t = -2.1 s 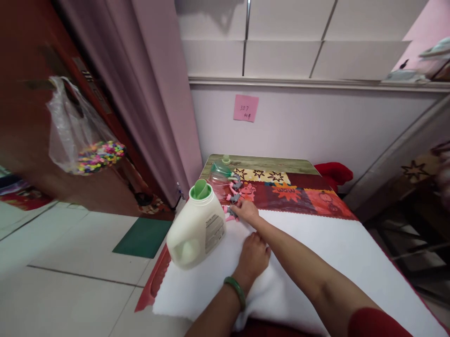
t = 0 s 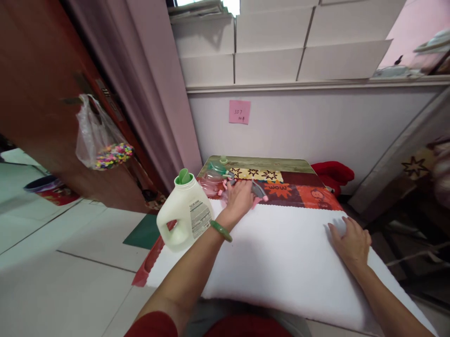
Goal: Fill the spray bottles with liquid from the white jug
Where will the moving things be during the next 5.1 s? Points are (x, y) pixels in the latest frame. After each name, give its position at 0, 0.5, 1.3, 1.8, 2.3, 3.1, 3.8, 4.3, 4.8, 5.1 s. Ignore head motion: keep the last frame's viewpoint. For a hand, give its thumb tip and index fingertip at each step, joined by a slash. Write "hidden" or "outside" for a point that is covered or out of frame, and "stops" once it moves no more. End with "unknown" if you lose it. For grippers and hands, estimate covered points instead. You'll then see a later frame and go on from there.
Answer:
clear pink bottle: (229, 198) (263, 237) (266, 238) (262, 234) (268, 228) (266, 238) (245, 227) (252, 207) (261, 205) (265, 206)
pink and grey spray head with tube: (257, 191) (277, 195) (311, 213) (310, 211) (317, 210) (310, 208) (328, 184) (335, 219) (333, 223) (333, 223)
left hand: (253, 195)/(254, 192) (271, 201)/(263, 198) (264, 252)/(266, 256) (244, 220)/(274, 250) (257, 228)/(258, 219) (250, 221)/(276, 251) (236, 234)/(245, 223) (258, 218)/(246, 200) (267, 215)/(256, 198) (271, 216)/(257, 198)
right hand: (331, 225)/(340, 217) (267, 211)/(260, 207) (301, 198)/(289, 213) (284, 200)/(278, 211) (295, 197)/(284, 207) (291, 200)/(283, 211) (314, 185)/(317, 187) (338, 220)/(341, 224) (314, 220)/(319, 214) (288, 228)/(293, 219)

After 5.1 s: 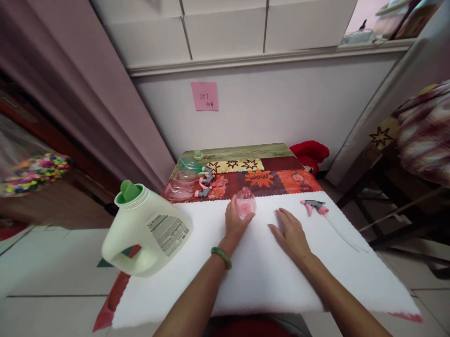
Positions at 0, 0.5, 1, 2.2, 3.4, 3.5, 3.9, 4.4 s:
white jug with green spout: (146, 232) (146, 232) hidden (173, 231) (161, 235) (164, 232) (163, 226) (165, 222)
left hand: (252, 213)/(236, 196) (245, 240)/(230, 215) unknown
right hand: (272, 223)/(275, 211) (277, 226)/(279, 215) (219, 229)/(215, 226) (196, 236)/(194, 217) (199, 231)/(199, 221) (202, 227)/(202, 217) (212, 214)/(210, 206) (214, 213)/(216, 204)

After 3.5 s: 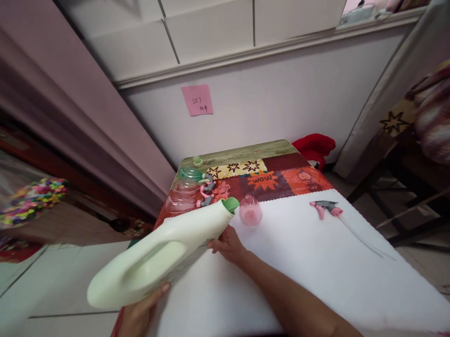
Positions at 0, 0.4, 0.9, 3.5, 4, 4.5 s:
white jug with green spout: (165, 253) (163, 247) (166, 243) (165, 237) stops
right hand: (204, 246)/(205, 232) (215, 230)/(213, 220) (216, 229)/(219, 217) (220, 222)/(222, 215) stops

